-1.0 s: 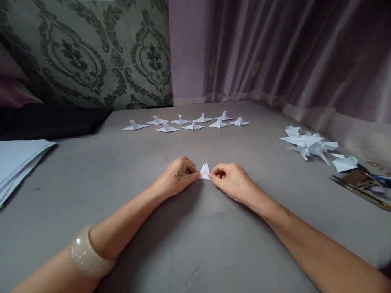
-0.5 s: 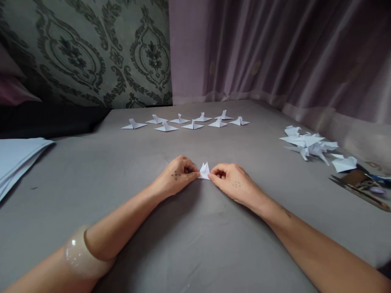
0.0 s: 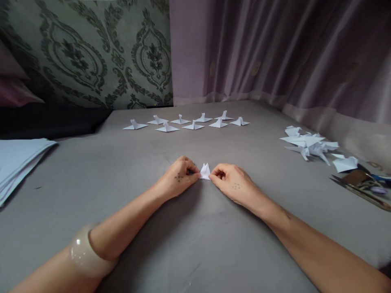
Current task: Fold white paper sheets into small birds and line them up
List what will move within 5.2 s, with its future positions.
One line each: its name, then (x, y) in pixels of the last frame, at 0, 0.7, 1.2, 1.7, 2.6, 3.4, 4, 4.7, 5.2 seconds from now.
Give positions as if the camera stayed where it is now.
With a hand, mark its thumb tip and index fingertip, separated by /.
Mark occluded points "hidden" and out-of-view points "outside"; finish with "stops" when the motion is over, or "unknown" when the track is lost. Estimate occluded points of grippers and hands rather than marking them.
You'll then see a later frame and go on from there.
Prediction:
white folded paper bird: (205, 172) (206, 170) (206, 171) (204, 173) (201, 182) (201, 178) (202, 178) (204, 179) (205, 179)
left hand: (198, 175)/(199, 177) (195, 193)/(200, 189) (193, 192)/(201, 187) (188, 175)/(197, 174) (188, 182)/(197, 179) (199, 174)/(201, 179) (199, 174)/(198, 178) (190, 178)/(196, 169) (201, 176)/(199, 171)
right hand: (214, 175)/(213, 181) (217, 183)/(206, 182) (224, 189)/(210, 186) (210, 172)/(212, 168) (213, 184)/(208, 189) (214, 175)/(207, 169) (208, 175)/(206, 177) (221, 169)/(213, 163) (219, 169)/(211, 165)

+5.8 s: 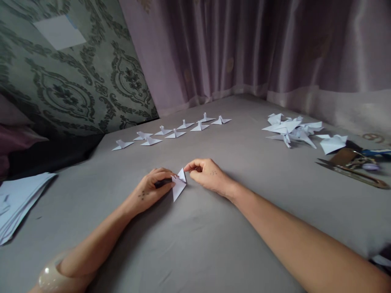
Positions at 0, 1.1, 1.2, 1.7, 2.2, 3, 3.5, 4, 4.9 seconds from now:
white folded paper bird: (179, 185) (171, 185) (172, 185) (176, 186) (174, 187) (174, 188) (175, 188) (174, 185) (176, 177)
left hand: (174, 183)/(179, 181) (158, 182)/(168, 172) (163, 185)/(172, 176) (173, 181)/(174, 184) (174, 180)/(173, 188) (175, 180)/(179, 183) (175, 180)/(180, 184) (172, 178)/(177, 182) (166, 176)/(167, 175)
right hand: (192, 176)/(184, 172) (182, 176)/(181, 174) (182, 176)/(182, 174) (183, 180)/(179, 181) (170, 175)/(177, 185) (172, 177)/(179, 184) (177, 178)/(183, 184) (186, 173)/(193, 177) (187, 171)/(188, 176)

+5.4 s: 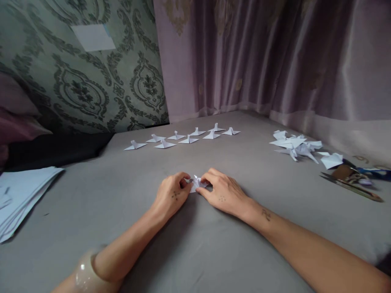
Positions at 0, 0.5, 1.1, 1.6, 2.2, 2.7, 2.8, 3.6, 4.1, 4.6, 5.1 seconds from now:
left hand: (191, 183)/(192, 181) (198, 183)/(196, 184) (195, 184)/(193, 190) (195, 183)/(195, 189) (197, 184)/(200, 186) (199, 185)/(203, 185) stops
right hand: (198, 189)/(202, 186) (203, 183)/(199, 184) (204, 183)/(201, 185) (195, 176)/(197, 186) (197, 181)/(201, 186) (200, 184)/(204, 184) (202, 183)/(206, 185) (205, 182)/(208, 186) (206, 185)/(204, 187) stops

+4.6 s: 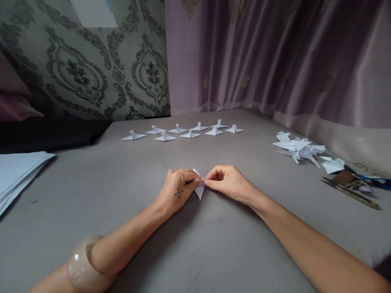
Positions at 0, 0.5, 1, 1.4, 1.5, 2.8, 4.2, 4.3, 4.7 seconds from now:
white folded paper bird: (200, 186) (200, 186) (201, 186) (198, 182) (198, 179) (199, 173) (136, 141) stops
left hand: (200, 180)/(206, 186) (201, 180)/(206, 184) (202, 180)/(207, 185) (199, 174)/(202, 178) (198, 175)/(197, 172) (188, 177)/(196, 177) unknown
right hand: (206, 181)/(206, 182) (205, 181)/(204, 182) (207, 181)/(206, 183) (204, 175)/(204, 175) (207, 173)/(206, 171) (201, 177)/(201, 179) (136, 144)/(139, 145) (131, 144)/(139, 146) (143, 180)/(143, 181)

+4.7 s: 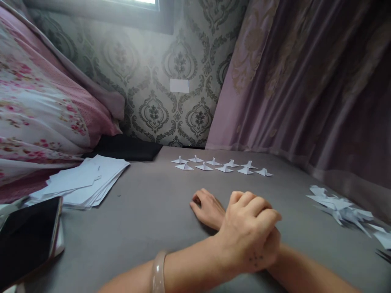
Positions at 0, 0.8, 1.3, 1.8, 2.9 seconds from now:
black smartphone: (29, 239) (29, 239) (29, 239) (41, 227) outside
left hand: (271, 227)/(280, 223) (133, 201)/(112, 187) (80, 231)/(5, 250) (75, 225)/(11, 233) (48, 215)/(13, 222)
right hand: (194, 201)/(193, 201) (223, 222)/(218, 225) (226, 222)/(219, 226) (226, 223)/(220, 226) (201, 226)/(196, 226)

